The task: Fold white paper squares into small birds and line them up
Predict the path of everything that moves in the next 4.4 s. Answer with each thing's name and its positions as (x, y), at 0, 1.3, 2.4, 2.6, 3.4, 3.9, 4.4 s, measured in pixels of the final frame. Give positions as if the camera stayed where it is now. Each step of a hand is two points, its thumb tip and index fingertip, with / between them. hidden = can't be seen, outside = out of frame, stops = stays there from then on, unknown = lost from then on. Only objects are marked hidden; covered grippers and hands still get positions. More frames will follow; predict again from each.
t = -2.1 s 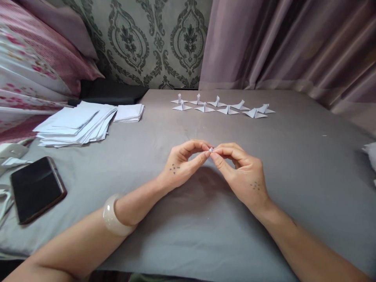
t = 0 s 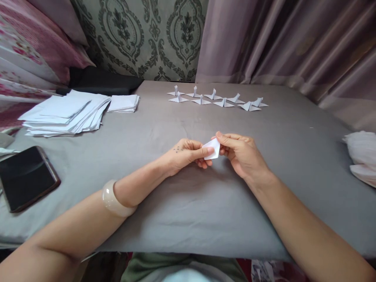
small folded white paper: (212, 149) (199, 139) (196, 138) (204, 147) (203, 141) stops
left hand: (215, 150)/(211, 159) (204, 133)/(200, 137) (203, 137)/(201, 139) (209, 143)/(210, 146) (203, 142)/(202, 148) (200, 141)/(198, 141) (198, 140)/(199, 140)
right hand: (215, 133)/(214, 142) (197, 147)/(202, 148) (205, 152)/(194, 150) (207, 140)/(206, 135) (204, 144)/(205, 143) (204, 142)/(205, 144) (205, 141)/(207, 139)

